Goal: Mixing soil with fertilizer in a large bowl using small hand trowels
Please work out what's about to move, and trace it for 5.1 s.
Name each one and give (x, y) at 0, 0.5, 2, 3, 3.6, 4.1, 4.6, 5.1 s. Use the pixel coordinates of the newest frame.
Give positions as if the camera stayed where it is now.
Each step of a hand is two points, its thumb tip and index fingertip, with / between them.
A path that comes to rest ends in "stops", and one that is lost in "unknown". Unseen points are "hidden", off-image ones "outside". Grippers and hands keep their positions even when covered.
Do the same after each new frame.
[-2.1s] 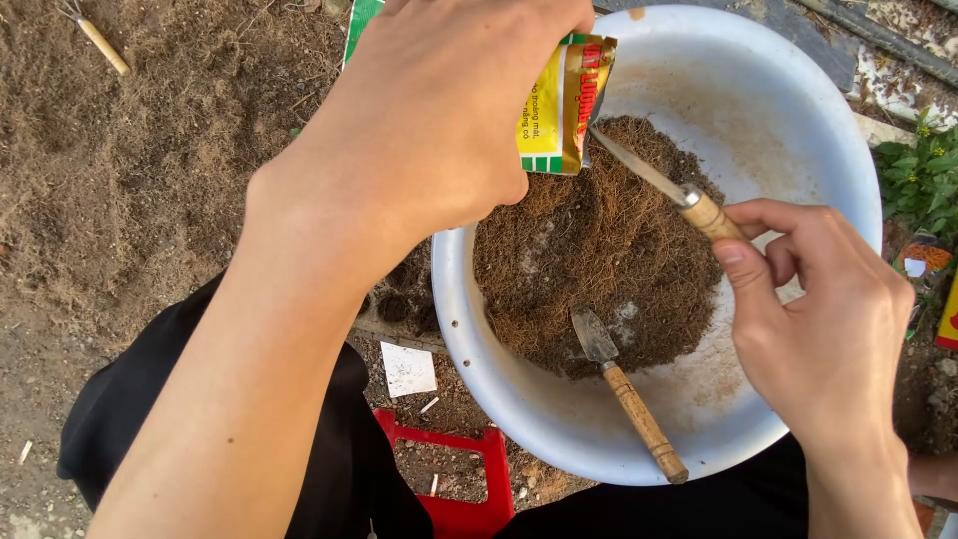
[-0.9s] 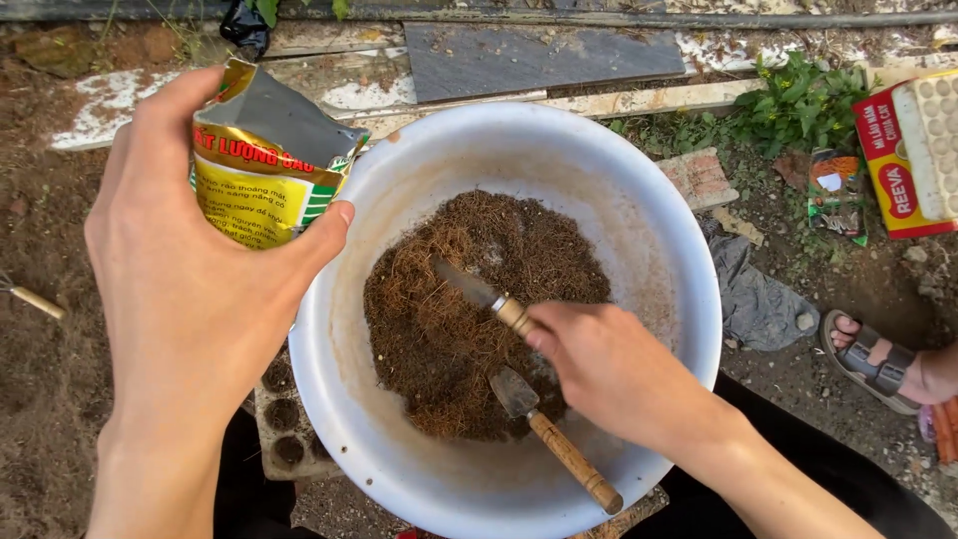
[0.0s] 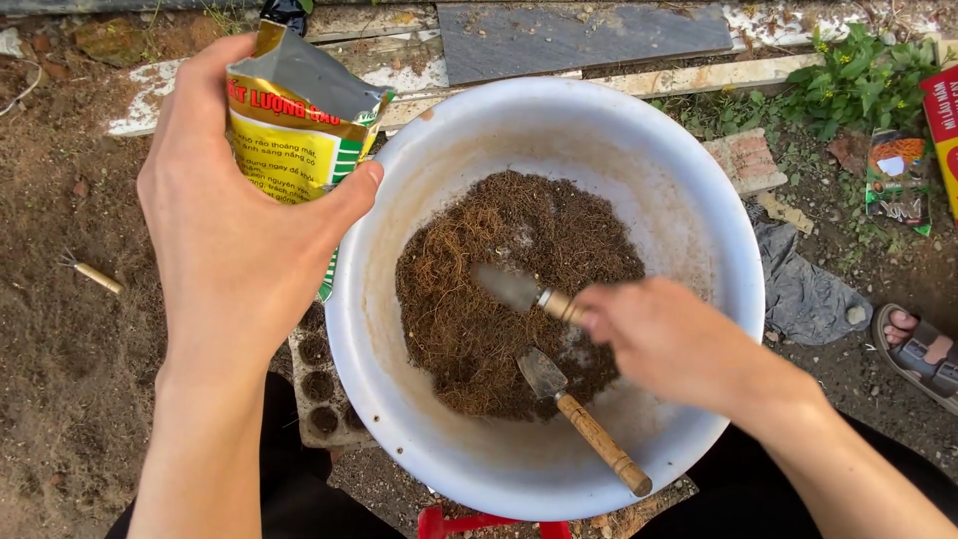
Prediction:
yellow and green foil packet: (299, 126) (299, 126) (407, 197) (377, 179) (383, 182) stops
wide-blade wooden-handled trowel: (545, 299) (570, 274) (555, 228) (574, 249) (571, 234) (575, 239) (569, 252) (574, 241)
left hand: (370, 166)/(256, 49) (370, 170)/(252, 48) (424, 272)/(404, 116) (398, 251)/(361, 104) (399, 251)/(368, 112) (401, 256)/(367, 113) stops
right hand: (604, 328)/(602, 357) (625, 309)/(625, 322) (581, 267)/(580, 235) (597, 271)/(628, 303) (581, 252)/(611, 286) (592, 255)/(622, 293) (582, 264)/(625, 305) (586, 254)/(624, 295)

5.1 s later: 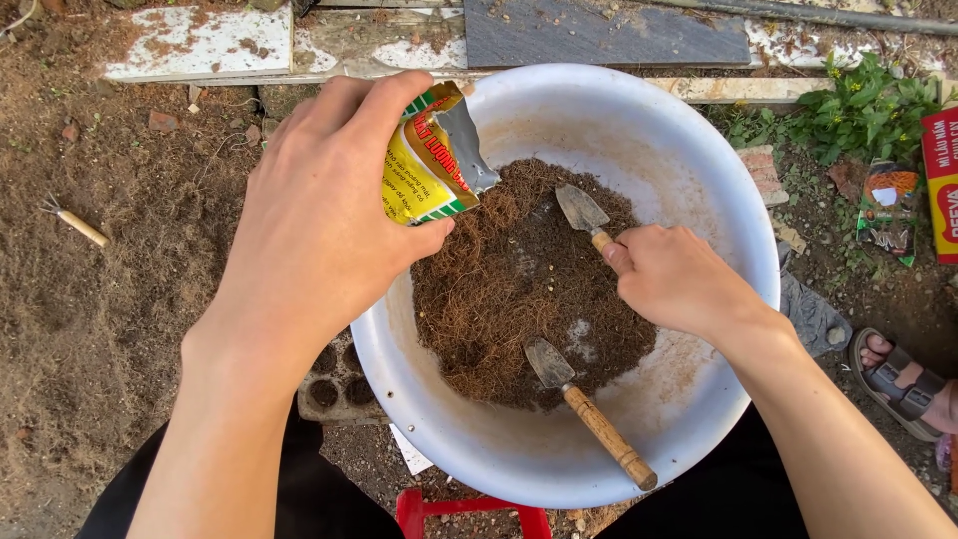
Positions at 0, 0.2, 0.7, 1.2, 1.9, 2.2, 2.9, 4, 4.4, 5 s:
yellow and green foil packet: (430, 157) (431, 157) (431, 158) (433, 155) (414, 147) (420, 159) (409, 131) (378, 97) (379, 97) (387, 99)
wide-blade wooden-handled trowel: (596, 232) (593, 233) (591, 229) (592, 223) (600, 214) (583, 219) (614, 219) (522, 283) (527, 272) (541, 270)
left hand: (442, 233)/(424, 82) (444, 236)/(423, 79) (444, 235)/(424, 81) (445, 234)/(425, 81) (429, 225)/(400, 67) (421, 238)/(407, 75) (440, 203)/(382, 50) (430, 157)/(350, 43) (430, 155)/(354, 50) (432, 153)/(360, 58)
right hand: (608, 246)/(642, 289) (609, 253)/(641, 288) (602, 248)/(631, 286) (603, 246)/(627, 280) (611, 241)/(636, 264) (598, 257)/(610, 257) (628, 253)/(638, 255) (547, 300)/(545, 297) (549, 294)/(552, 288) (560, 294)/(572, 286)

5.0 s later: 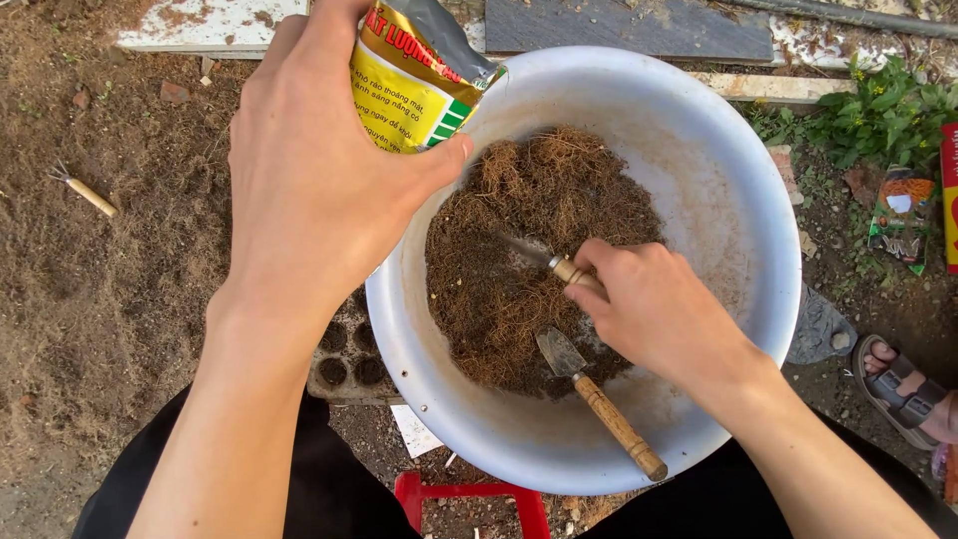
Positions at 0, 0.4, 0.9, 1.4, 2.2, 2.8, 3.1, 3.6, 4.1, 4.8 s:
yellow and green foil packet: (416, 78) (413, 82) (413, 83) (413, 88) (420, 91) (420, 93) (420, 95) (440, 145) (451, 151) (447, 134)
wide-blade wooden-handled trowel: (555, 264) (611, 212) (638, 211) (635, 257) (645, 248) (629, 275) (622, 274) (619, 241) (612, 204) (612, 276)
left hand: (458, 137)/(391, 33) (459, 142)/(384, 28) (458, 145)/(388, 25) (462, 142)/(395, 37) (469, 151)/(401, 46) (465, 154)/(400, 49) (472, 158)/(402, 50) (447, 230)/(441, 73) (451, 238)/(455, 72) (455, 215)/(435, 55)
right hand: (574, 288)/(586, 281) (628, 245)/(637, 245) (649, 245)/(665, 237) (652, 278)/(661, 290) (654, 278)/(674, 271) (649, 297)/(690, 332) (642, 294)/(677, 323) (642, 272)/(657, 281) (631, 247)/(637, 219) (629, 295)/(665, 321)

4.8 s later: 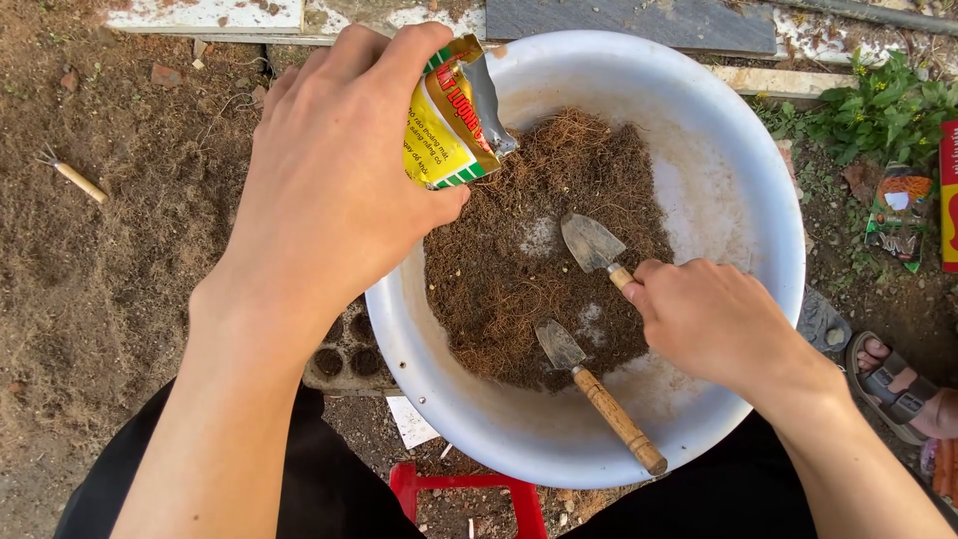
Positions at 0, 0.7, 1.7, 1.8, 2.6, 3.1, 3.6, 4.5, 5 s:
wide-blade wooden-handled trowel: (614, 268) (638, 272) (663, 230) (665, 228) (674, 258) (674, 252) (652, 232) (620, 235) (628, 234)
right hand: (631, 287)/(667, 314) (652, 291)/(666, 306) (672, 264)/(698, 253) (670, 260)/(698, 251) (678, 285)/(701, 301) (677, 280)/(706, 284) (660, 261)/(671, 275) (634, 256)/(653, 290) (641, 256)/(655, 278)

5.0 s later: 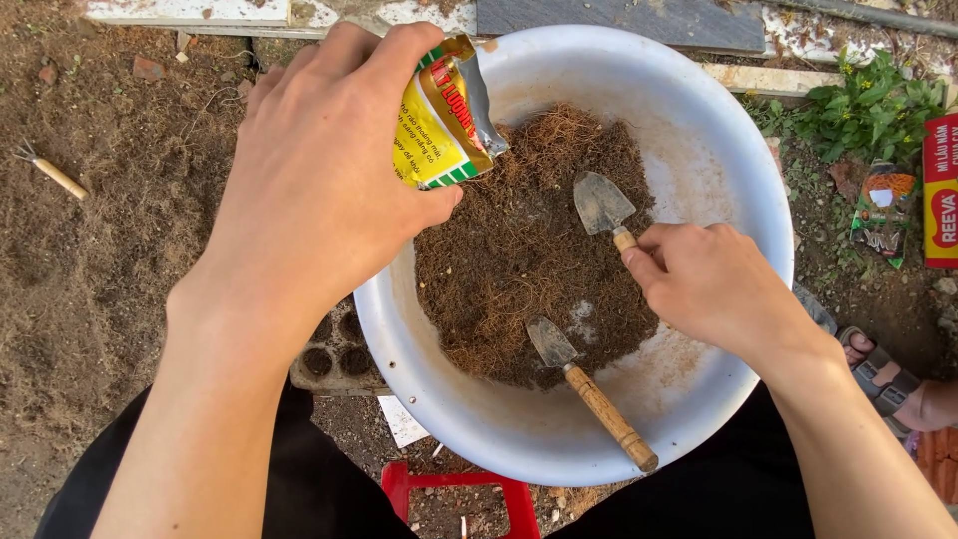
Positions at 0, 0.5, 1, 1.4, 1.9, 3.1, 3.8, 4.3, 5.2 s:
yellow and green foil packet: (442, 117) (442, 117) (439, 117) (438, 130) (426, 115) (436, 120) (436, 120) (437, 123) (441, 140)
wide-blade wooden-handled trowel: (620, 231) (605, 226) (609, 223) (568, 208) (601, 244) (583, 272) (594, 264) (591, 257) (579, 203)
left hand: (445, 200)/(432, 39) (445, 199)/(433, 45) (444, 198)/(432, 45) (435, 216)/(431, 44) (430, 194)/(417, 35) (441, 205)/(427, 47) (445, 203)/(428, 54) (443, 207)/(428, 55) (439, 229)/(441, 52)
right hand: (633, 253)/(646, 275) (617, 246)/(639, 279) (623, 247)/(643, 268) (586, 254)/(597, 223) (620, 265)/(636, 278) (604, 288)/(611, 288) (612, 281)/(641, 313) (609, 275)/(639, 308) (600, 254)/(607, 218)

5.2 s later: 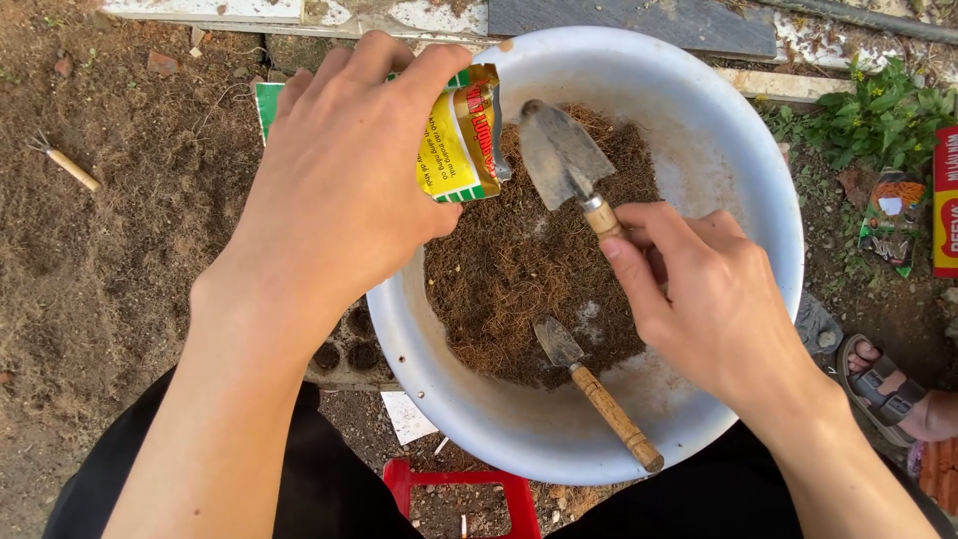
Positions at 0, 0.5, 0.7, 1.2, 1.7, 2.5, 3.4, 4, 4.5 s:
yellow and green foil packet: (457, 136) (444, 116) (445, 116) (453, 119) stops
wide-blade wooden-handled trowel: (591, 202) (624, 193) (586, 250) (613, 214) (542, 293) (578, 281) (575, 242) (567, 276) (569, 274)
left hand: (452, 225)/(459, 49) (435, 201)/(439, 48) (441, 202)/(437, 43) (450, 200)/(442, 57) (451, 204)/(442, 53) (450, 207)/(444, 65) (452, 208)/(442, 67) stops
right hand: (611, 252)/(618, 218) (637, 232)/(642, 223) (607, 273)/(621, 285) (624, 240)/(656, 255) (570, 311)/(575, 300) (610, 292)/(609, 288) (601, 267)/(611, 261) (595, 292)/(594, 291) (604, 293)/(608, 315)

